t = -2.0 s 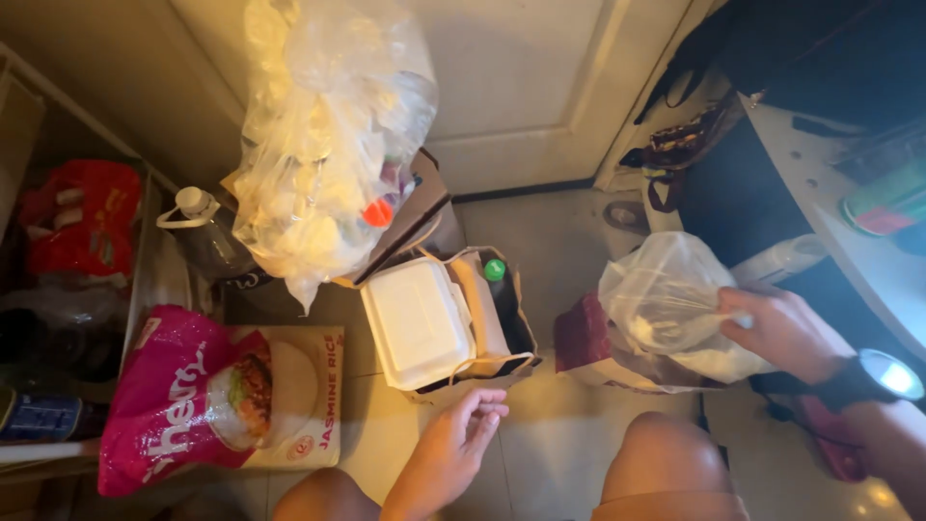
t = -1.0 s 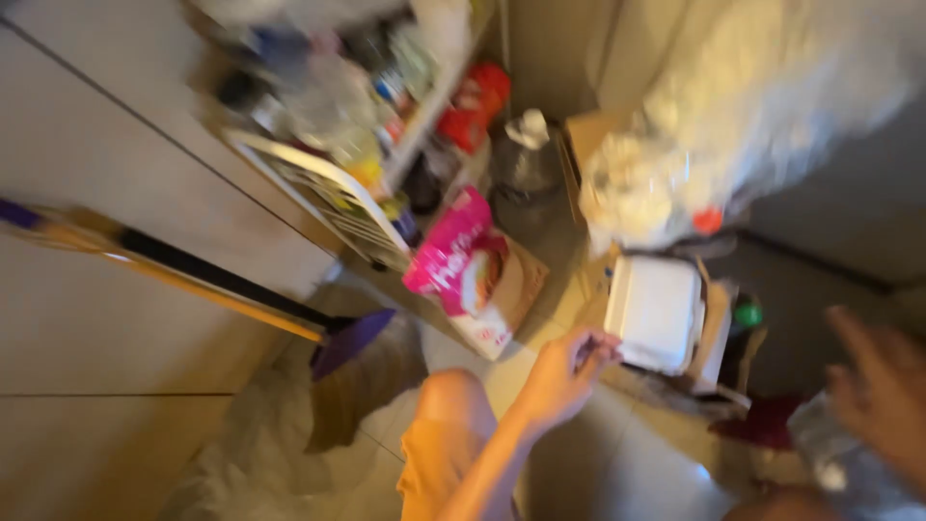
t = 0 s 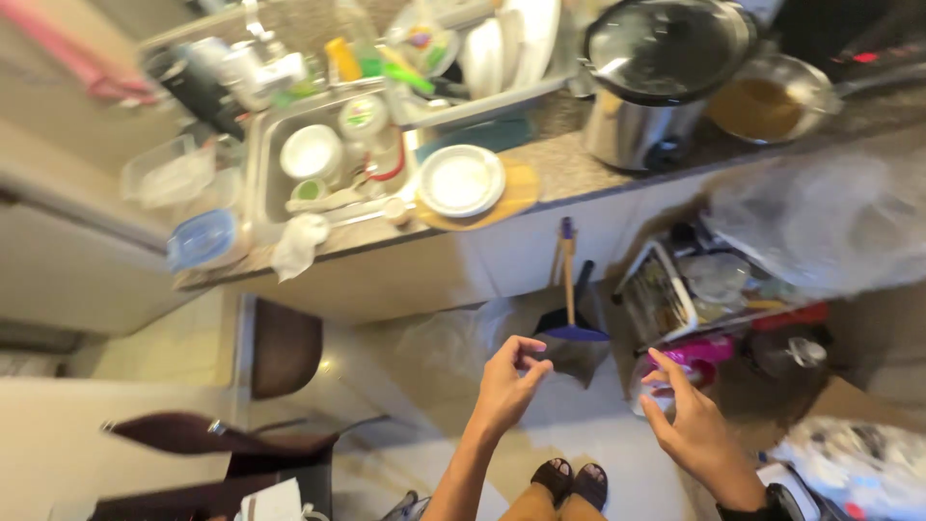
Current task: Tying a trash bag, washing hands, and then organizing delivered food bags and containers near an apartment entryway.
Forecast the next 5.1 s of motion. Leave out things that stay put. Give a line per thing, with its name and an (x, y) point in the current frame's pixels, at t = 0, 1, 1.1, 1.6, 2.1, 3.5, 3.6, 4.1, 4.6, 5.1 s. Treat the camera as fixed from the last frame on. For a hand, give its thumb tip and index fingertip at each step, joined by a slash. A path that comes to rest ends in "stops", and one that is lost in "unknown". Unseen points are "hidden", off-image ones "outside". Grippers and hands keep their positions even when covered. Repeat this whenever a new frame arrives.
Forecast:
crumpled white paper napkin: (299, 245) (289, 224) (308, 226) (293, 219) (301, 230) stops
small plastic sauce cup: (395, 211) (395, 211) (395, 211) (390, 213) (378, 200) (324, 160) (323, 159) (334, 155) (321, 162) (333, 170)
small plastic sauce cup: hidden hidden hidden hidden hidden (397, 214) (397, 214) (397, 214) (397, 214) (368, 172)
small round clear plastic lid: hidden (374, 200) (374, 200) (377, 203) hidden (307, 124) (311, 125) (329, 139) (307, 147) hidden
left hand: (547, 364)/(540, 349) (313, 224)/(292, 219) (319, 233)/(305, 219) (319, 213)/(290, 192) (361, 203)/(353, 181) (301, 155)/(302, 142) (306, 154)/(302, 141) (310, 148)/(315, 141) (310, 160)/(307, 147) (323, 162)/(320, 143)
right hand: (644, 402)/(656, 353) (415, 298)/(421, 273) (399, 287)/(406, 260) (376, 220)/(371, 185) (381, 203)/(363, 177) (293, 135)/(302, 128) (296, 133)/(308, 126) (316, 147)/(326, 134) (294, 151)/(310, 142) (341, 151)/(355, 148)

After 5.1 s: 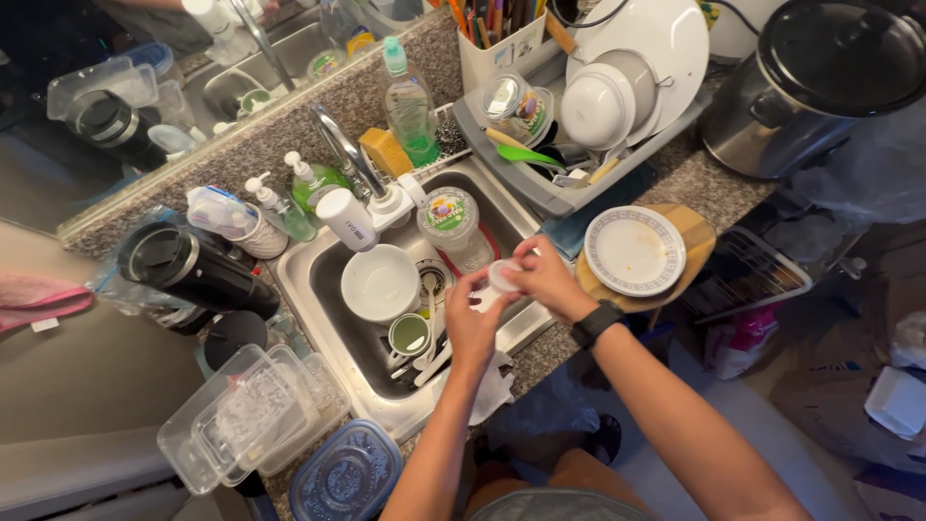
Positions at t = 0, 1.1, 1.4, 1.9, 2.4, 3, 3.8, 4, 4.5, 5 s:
small plastic sauce cup: (488, 294) (478, 290) (447, 291) (414, 270) (407, 289) (454, 274) (731, 317) (903, 369) outside outside
small plastic sauce cup: (505, 275) (482, 282) (456, 283) (425, 262) (417, 279) (458, 272) (703, 308) (847, 353) outside (925, 436)
small round clear plastic lid: hidden (514, 295) (481, 291) (460, 274) (469, 277) (482, 283) (756, 347) (910, 412) outside outside
left hand: (517, 295)/(487, 270) (499, 294)/(480, 283) (464, 293)/(453, 287) (434, 268)/(417, 260) (427, 289)/(408, 282) (448, 277)/(444, 271) (737, 312)/(724, 307) (923, 368)/(898, 364) outside outside
right hand: (506, 268)/(516, 257) (492, 303)/(493, 274) (462, 299)/(457, 272) (456, 287)/(460, 261) (456, 279)/(449, 270) (457, 296)/(463, 266) (768, 329)/(744, 326) outside/(900, 386) outside outside

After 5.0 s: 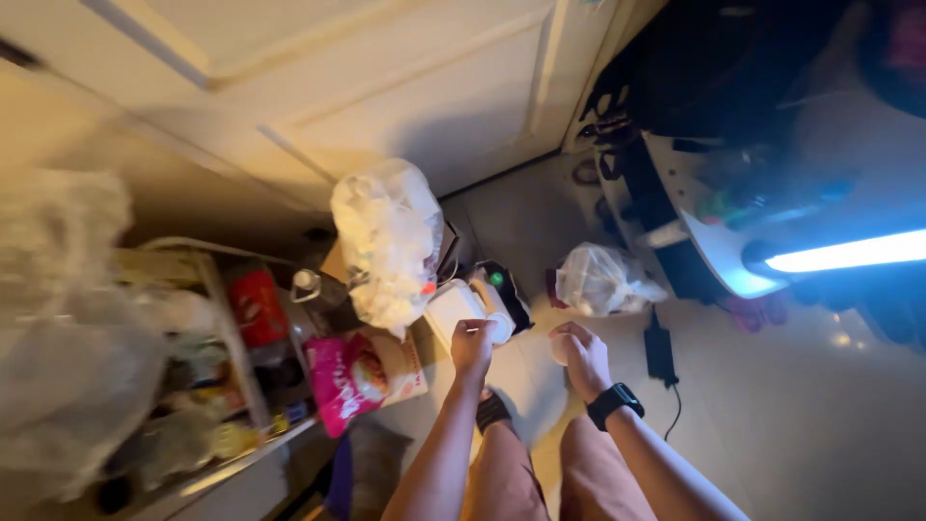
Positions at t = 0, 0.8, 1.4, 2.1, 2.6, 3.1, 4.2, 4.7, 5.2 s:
crumpled white paper napkin: outside outside outside outside outside outside outside (478, 385) (499, 307)
left hand: (492, 320)/(484, 323) (494, 314)/(486, 316) (395, 504)/(396, 498) outside outside outside outside (490, 416)/(474, 393) (505, 305)/(498, 295)
right hand: (566, 334)/(555, 337) (509, 314)/(515, 301) (413, 451)/(387, 428) outside outside outside outside (503, 419)/(499, 399) (569, 326)/(581, 297)

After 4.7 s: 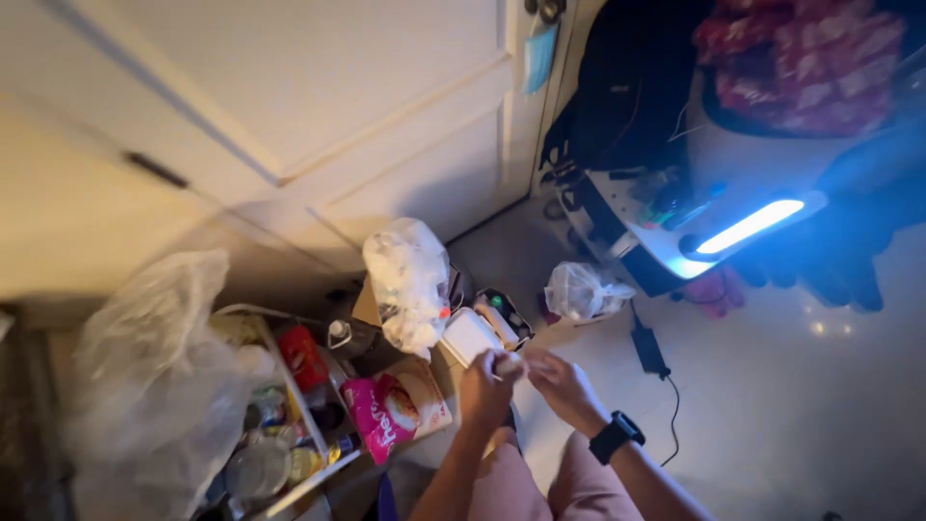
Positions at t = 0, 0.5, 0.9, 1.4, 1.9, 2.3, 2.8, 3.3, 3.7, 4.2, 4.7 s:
crumpled white paper napkin: (508, 363) (511, 314) hidden hidden hidden hidden hidden hidden hidden hidden hidden
clear sanitizer bottle with blue cap: (694, 204) (694, 204) (694, 204) (700, 202) (688, 244) (633, 264) (568, 240) (568, 316) (581, 289) (603, 284) (701, 208)
left hand: (522, 369)/(507, 357) (514, 317)/(506, 310) (519, 311)/(512, 307) (714, 190)/(727, 162) (702, 229)/(701, 213) (645, 261)/(639, 240) (598, 236)/(555, 220) (599, 249)/(583, 275) (611, 240)/(584, 224) (634, 248)/(614, 208) (713, 216)/(707, 193)
right hand: (532, 377)/(526, 365) (568, 314)/(572, 290) (599, 287)/(604, 274) (664, 263)/(677, 252) (676, 254)/(730, 215) (617, 272)/(637, 240) (560, 236)/(588, 197) (588, 201)/(549, 211) (589, 191)/(555, 195) (591, 209)/(559, 210) (732, 308)/(719, 320)

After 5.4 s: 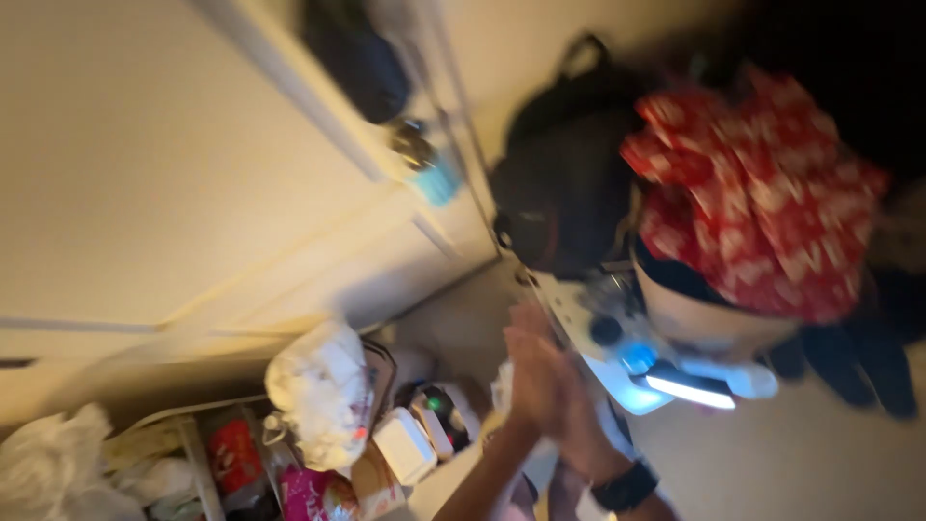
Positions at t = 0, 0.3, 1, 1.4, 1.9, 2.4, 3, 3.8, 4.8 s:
white paneled door: (217, 188) (217, 188) (217, 188) (217, 188) (217, 188) (217, 188) (237, 213) (334, 248) (338, 385)
left hand: (563, 376)/(553, 346) (436, 331)/(415, 292) outside outside (399, 104)/(398, 137) (384, 120)/(413, 121) (417, 143)/(439, 174) (439, 314)/(450, 333) outside
right hand: (564, 359)/(535, 337) (450, 335)/(436, 318) (430, 228)/(445, 194) (480, 173)/(490, 155) (473, 247)/(481, 234) (482, 244)/(486, 236) (521, 294)/(521, 282) (493, 280)/(502, 241) (304, 441)/(307, 408)

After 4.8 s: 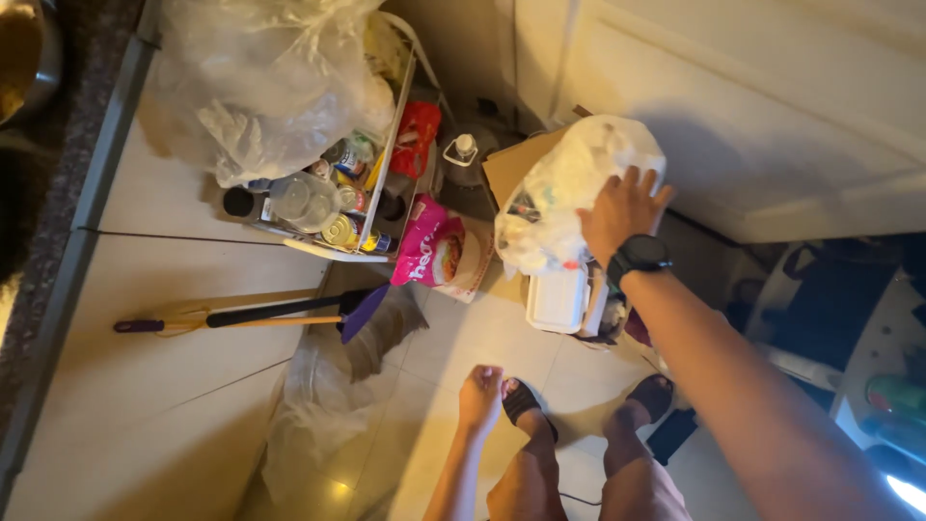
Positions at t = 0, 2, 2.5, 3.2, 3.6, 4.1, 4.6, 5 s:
large full white trash bag: (576, 195) (702, 285) (615, 304) (571, 338) (576, 327) (575, 321) (566, 322) (590, 333)
white clamshell takeout box: (557, 298) (557, 298) (464, 337) (428, 344) (470, 338) (481, 326) (480, 320) (490, 320)
brown paper bag with handles: (598, 308) (529, 348) (484, 359) stops
left hand: (499, 367)/(499, 374) (454, 357)/(459, 356) (436, 341)/(414, 332) (436, 351)/(399, 347) (468, 341)/(442, 350) (473, 317)/(437, 321) (484, 316)/(451, 309) (485, 326)/(450, 309)
right hand: (574, 213)/(611, 187) (830, 332)/(831, 309) (663, 355)/(660, 316) (611, 366)/(604, 355) (613, 358)/(606, 349) (606, 351)/(599, 342) (597, 358)/(591, 347) (601, 385)/(598, 365)

